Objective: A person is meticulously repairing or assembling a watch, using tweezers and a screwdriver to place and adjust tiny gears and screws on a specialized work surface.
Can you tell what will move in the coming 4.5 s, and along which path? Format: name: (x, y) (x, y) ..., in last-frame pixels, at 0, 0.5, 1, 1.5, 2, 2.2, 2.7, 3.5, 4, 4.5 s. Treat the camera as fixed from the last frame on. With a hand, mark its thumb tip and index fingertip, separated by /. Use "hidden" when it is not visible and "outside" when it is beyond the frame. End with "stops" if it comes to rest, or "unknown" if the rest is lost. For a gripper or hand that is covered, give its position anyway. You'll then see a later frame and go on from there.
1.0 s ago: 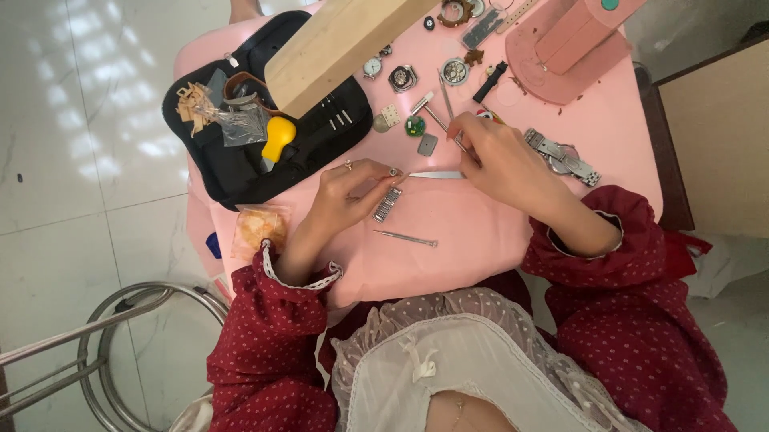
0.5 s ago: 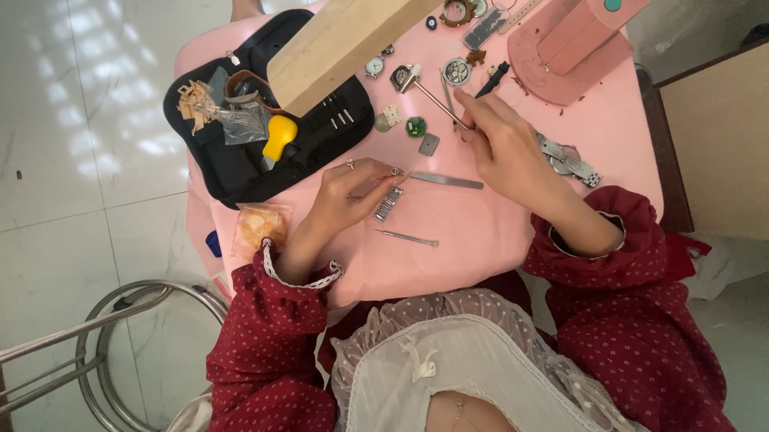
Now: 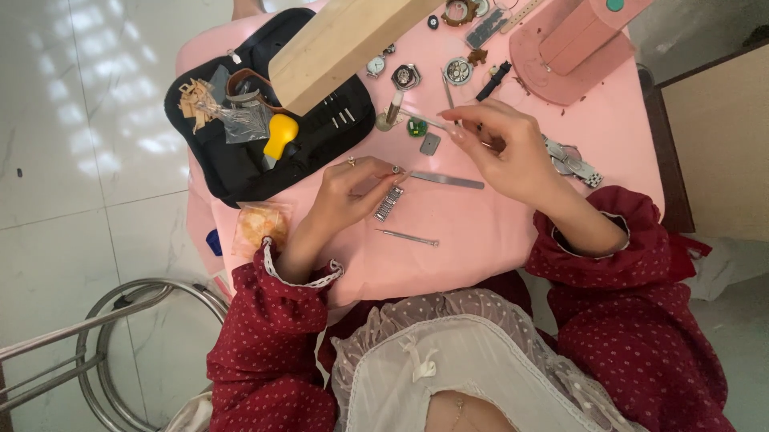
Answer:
small watchmaker's hammer with white-tipped head: (428, 121) (427, 158) (440, 155) (438, 154) (438, 156) (436, 153) (436, 157) (436, 160) (438, 168) (440, 166)
right hand: (454, 127)/(444, 114) (450, 150)/(451, 156) (463, 145)/(470, 150) (465, 146)/(469, 150) (465, 148)/(467, 151) (460, 148)/(464, 152) (461, 149)/(462, 155) (462, 152)/(464, 154) (458, 159)/(464, 165) (458, 158)/(463, 159)

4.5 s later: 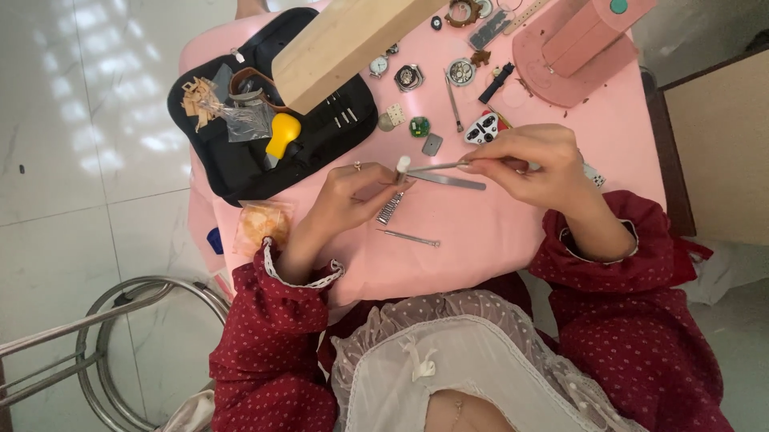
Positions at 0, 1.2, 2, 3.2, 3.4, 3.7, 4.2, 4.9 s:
small watchmaker's hammer with white-tipped head: (442, 167) (434, 168) (436, 170) (436, 168) (436, 163) (428, 157) (402, 227) (392, 260)
right hand: (461, 159)/(465, 160) (456, 162)/(461, 165) (455, 166)/(458, 167) (461, 161)/(466, 168) (464, 154)/(468, 162) (454, 150)/(456, 153) (415, 224)/(414, 216) (402, 257)/(413, 243)

